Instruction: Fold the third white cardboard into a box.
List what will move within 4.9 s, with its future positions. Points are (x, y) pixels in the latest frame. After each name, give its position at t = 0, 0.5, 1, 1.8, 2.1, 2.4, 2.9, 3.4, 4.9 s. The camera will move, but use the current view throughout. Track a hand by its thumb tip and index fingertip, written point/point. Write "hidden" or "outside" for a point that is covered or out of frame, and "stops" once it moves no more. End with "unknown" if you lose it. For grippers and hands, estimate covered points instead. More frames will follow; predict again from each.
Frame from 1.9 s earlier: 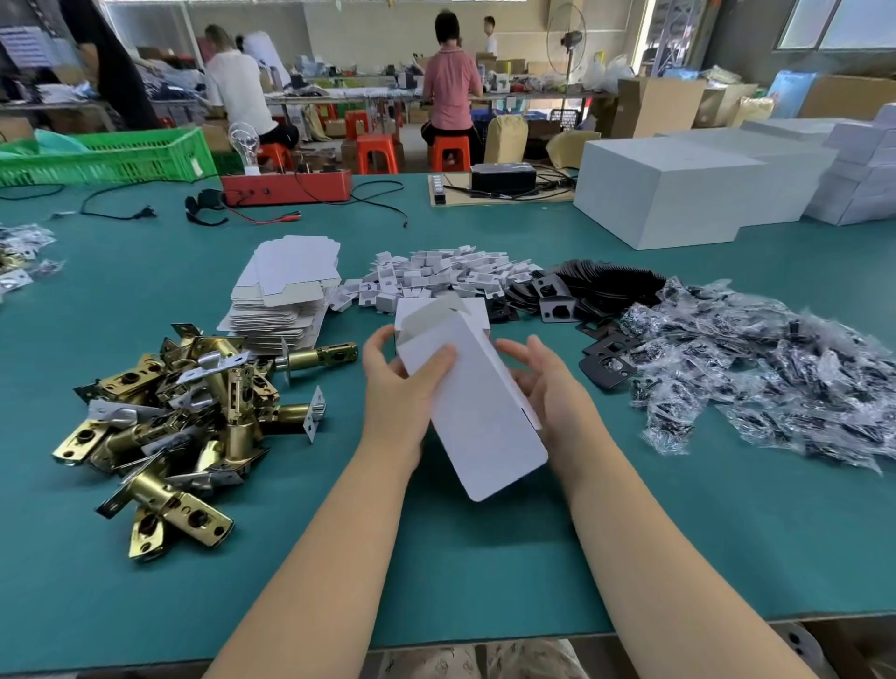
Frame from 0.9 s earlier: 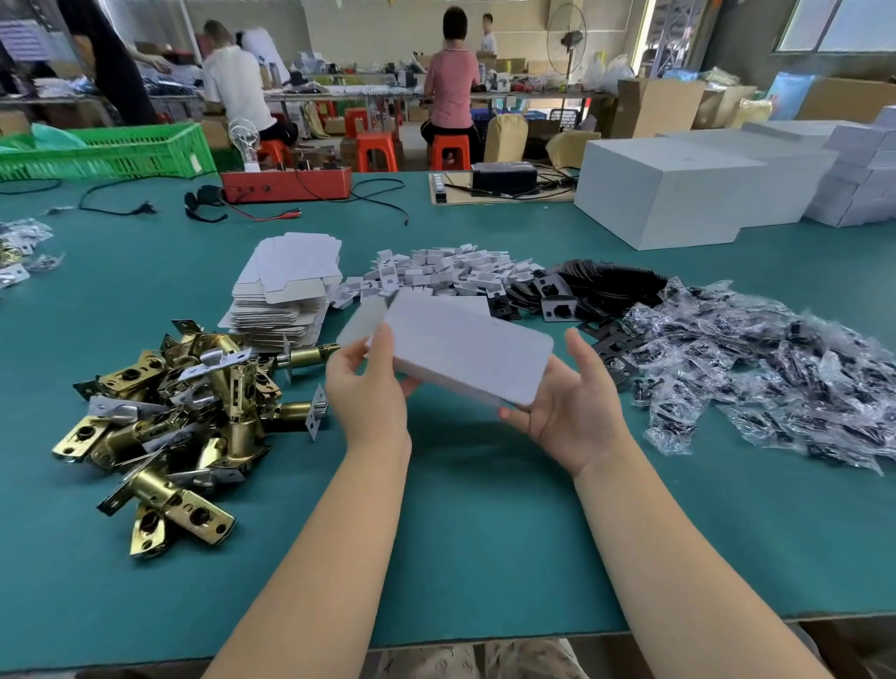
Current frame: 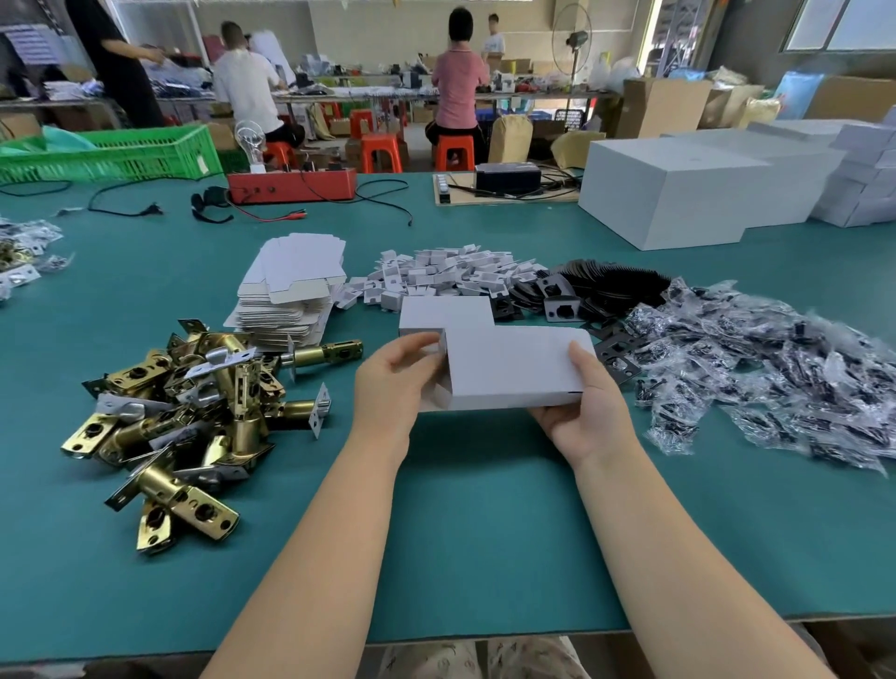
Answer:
white cardboard box: (507, 367) (508, 368) (520, 364) (520, 358) (506, 354) (508, 360) (504, 355) (491, 359) (513, 358)
left hand: (441, 351)/(436, 329) (436, 369)/(455, 331) (462, 367)/(431, 330) (442, 365)/(455, 318) (429, 318)/(452, 299) (439, 326)/(451, 329) (432, 327)/(440, 308) (407, 322)/(439, 319) (454, 335)/(445, 322)
right hand: (562, 342)/(550, 347) (548, 346)/(548, 350) (557, 344)/(555, 347) (558, 338)/(558, 343) (551, 339)/(545, 345) (548, 337)/(548, 343) (550, 335)/(547, 340) (527, 342)/(525, 345) (591, 332)/(558, 336)

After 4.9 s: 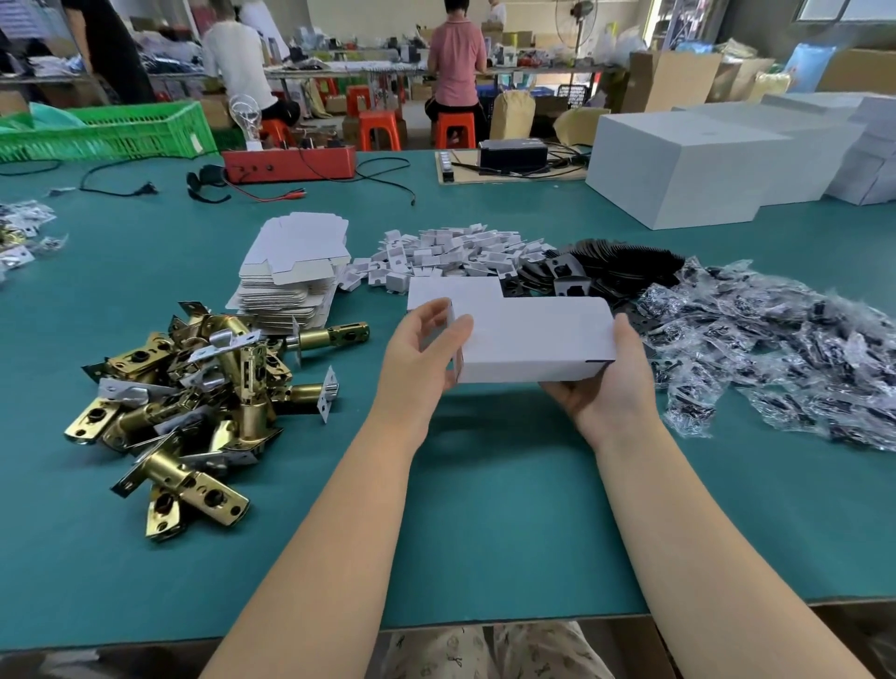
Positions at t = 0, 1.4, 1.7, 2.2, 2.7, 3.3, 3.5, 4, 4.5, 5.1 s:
white cardboard box: (526, 340) (497, 353) (477, 360) (482, 356) (485, 378) (487, 381) (490, 383) (501, 366) (499, 366) (491, 366)
golden lock latch: (330, 336) (330, 336) (330, 336) (330, 336) (330, 336) (330, 336) (330, 336) (330, 336) (330, 336) (382, 308)
left hand: (467, 316)/(456, 303) (450, 298)/(466, 326) (438, 298)/(445, 323) (476, 316)/(434, 278) (446, 313)/(442, 262) (454, 317)/(465, 306) (464, 318)/(465, 295) (478, 328)/(469, 301) (476, 325)/(469, 299) (354, 330)/(352, 316)
right hand: (607, 313)/(572, 317) (492, 356)/(514, 293) (476, 370)/(507, 289) (486, 368)/(517, 297) (487, 355)/(517, 296) (487, 352)/(503, 316) (492, 344)/(502, 320) (505, 335)/(524, 293) stops

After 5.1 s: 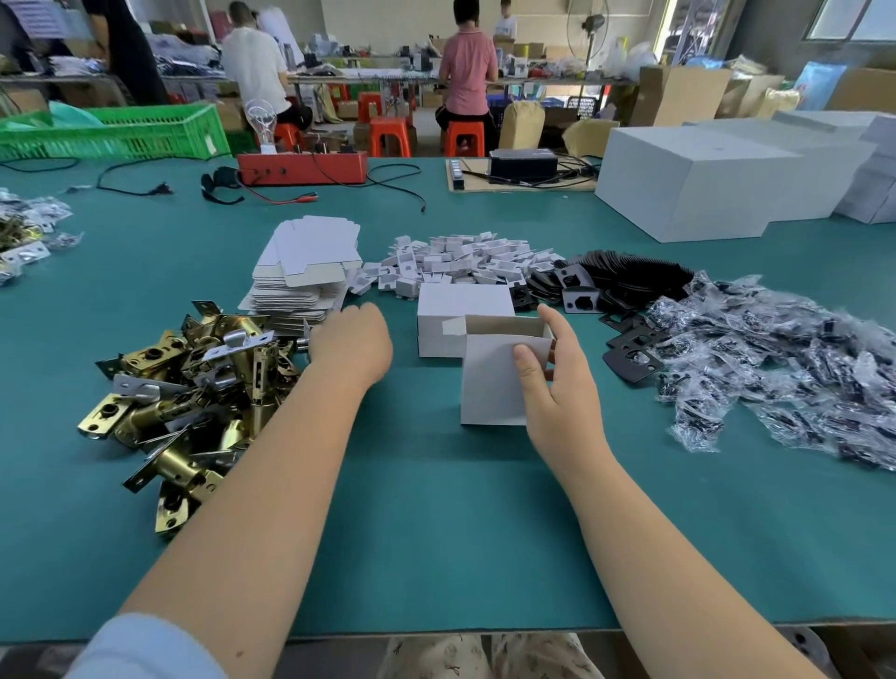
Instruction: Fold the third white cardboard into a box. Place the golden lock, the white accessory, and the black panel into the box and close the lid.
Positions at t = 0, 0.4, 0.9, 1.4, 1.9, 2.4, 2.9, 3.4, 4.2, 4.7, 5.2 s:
golden lock latch: (395, 313) (445, 290) (539, 245) (515, 292) (493, 315) (474, 335) (460, 319) (458, 318) hidden hidden hidden
left hand: (363, 334)/(362, 320) (352, 329)/(364, 314) (532, 231)/(545, 193) (509, 284)/(526, 247) (501, 326)/(503, 327) (496, 328)/(501, 317) (490, 329)/(498, 315) (487, 324)/(495, 313) (480, 330)/(492, 303) (479, 327)/(490, 298) (478, 329)/(489, 296)
right hand: (519, 345)/(535, 305) (519, 346)/(535, 304) (511, 349)/(529, 304) (512, 350)/(538, 302) (510, 353)/(532, 305) (551, 338)/(542, 326) (517, 293)/(513, 276) (514, 278)/(507, 288) (548, 290)/(529, 269) (520, 305)/(494, 282) (524, 311)/(517, 281)

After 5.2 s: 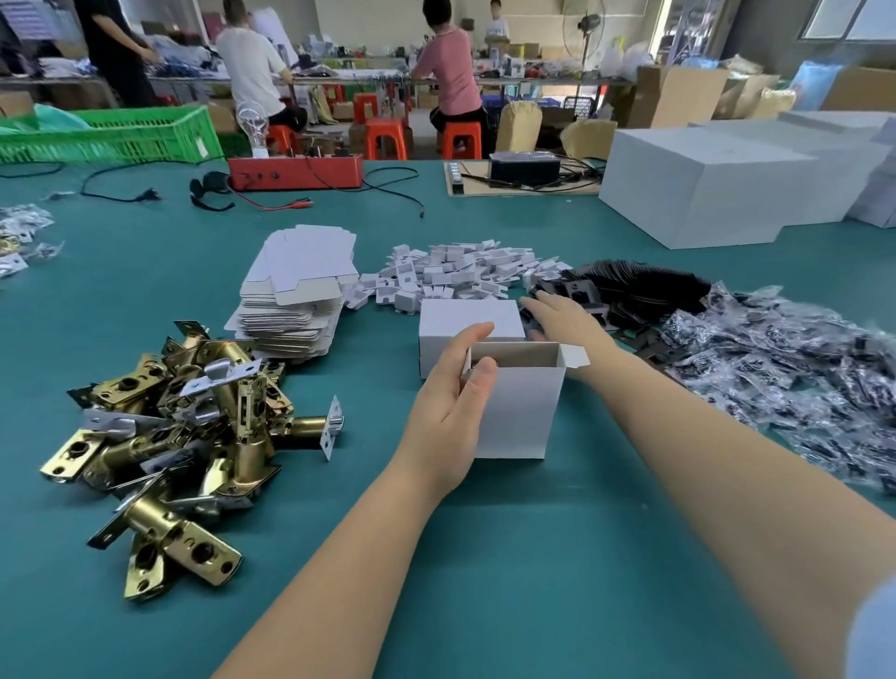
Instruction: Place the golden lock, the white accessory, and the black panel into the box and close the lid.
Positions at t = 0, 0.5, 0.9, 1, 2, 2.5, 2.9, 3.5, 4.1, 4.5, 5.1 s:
black metal panel: hidden hidden hidden hidden hidden hidden (642, 386) (593, 378) stops
small bag of screws: hidden hidden hidden hidden hidden hidden hidden hidden (656, 342) (564, 311) hidden
left hand: (488, 359)/(500, 322) (490, 360)/(504, 325) (490, 357)/(505, 328) (488, 357)/(504, 328) (476, 346)/(494, 317) (472, 339)/(497, 310) (471, 342)/(495, 312) (471, 342)/(497, 315) (469, 343)/(495, 314) (517, 383)/(502, 325) (512, 382)/(502, 327)
right hand: (532, 327)/(523, 295) (535, 328)/(536, 317) (523, 330)/(539, 306) (530, 325)/(548, 299) (535, 328)/(535, 291) (537, 349)/(525, 359) (654, 395)/(672, 378) (647, 390)/(626, 350) (665, 341)/(648, 351) (591, 302)/(581, 287) (523, 350)/(525, 373)

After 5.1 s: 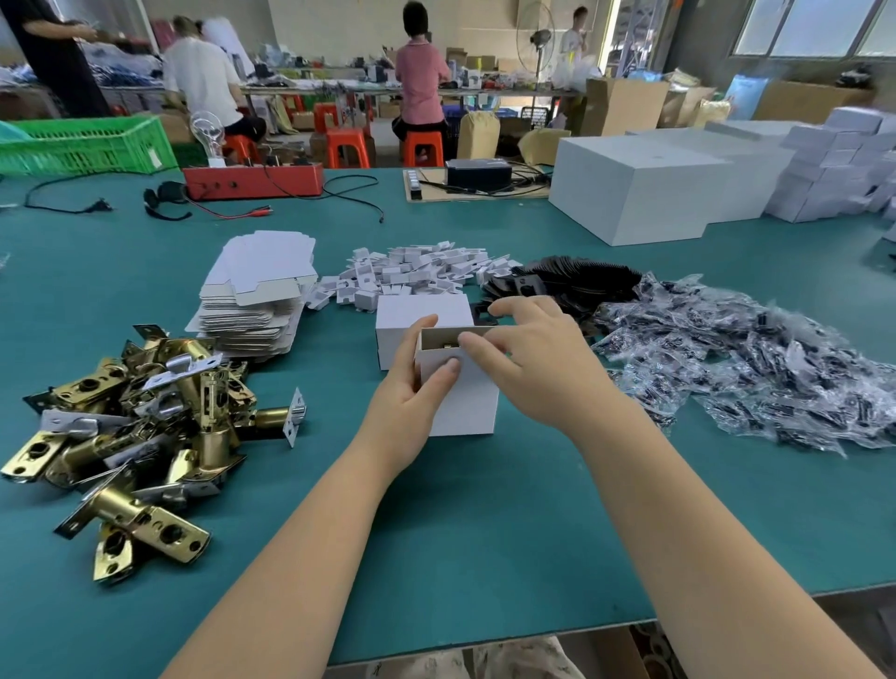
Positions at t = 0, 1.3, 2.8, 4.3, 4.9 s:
white cardboard box: (461, 384) (496, 371) (470, 391) (457, 393) (454, 393)
pile of bagged screws: (742, 361) (685, 364) (652, 361) stops
left hand: (457, 361)/(447, 313) (448, 352)/(449, 313) (442, 324)/(451, 308) (443, 321)/(454, 313) (434, 344)/(450, 332)
right hand: (466, 332)/(472, 356) (669, 326)/(682, 310) (503, 293)/(486, 277) (461, 318)/(455, 314) (461, 346)/(454, 331)

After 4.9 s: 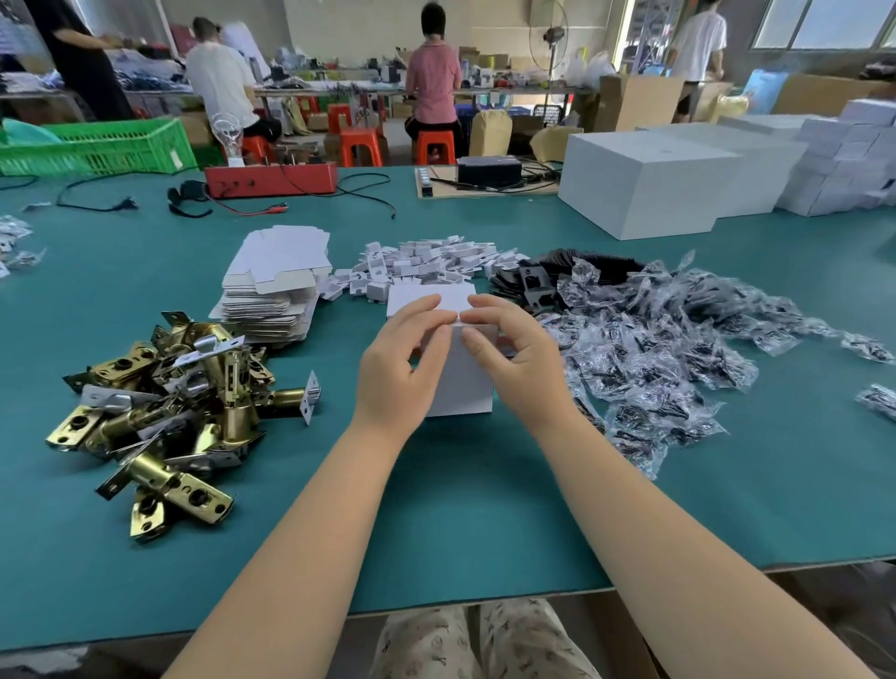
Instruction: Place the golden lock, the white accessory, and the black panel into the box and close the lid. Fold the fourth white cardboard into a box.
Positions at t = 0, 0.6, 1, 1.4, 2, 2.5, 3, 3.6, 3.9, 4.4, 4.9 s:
white cardboard box: (458, 367) (422, 344) (441, 286) (430, 270) (417, 268) (421, 273) (418, 281) stops
white cardboard box blank: (284, 253) (284, 253) (284, 253) (284, 253) (284, 253) (284, 253) (286, 252) (388, 231) (510, 320) (486, 327) (487, 332)
left hand: (441, 327)/(456, 316) (392, 327)/(378, 309) (399, 301)/(395, 274) (395, 281)/(390, 254) (386, 309)/(408, 312) (415, 345)/(405, 319) (325, 316)/(312, 299) (348, 264)/(377, 240) (476, 370)/(492, 383) (482, 393)/(446, 329) (464, 392)/(445, 317)
right hand: (467, 330)/(460, 316) (433, 406)/(470, 319) (474, 329)/(480, 282) (464, 302)/(483, 267) (446, 321)/(461, 277) (455, 309)/(448, 283) (490, 299)/(457, 298) (515, 281)/(495, 290) (565, 302)/(482, 310) (525, 310)/(453, 322) (514, 321)/(452, 333)

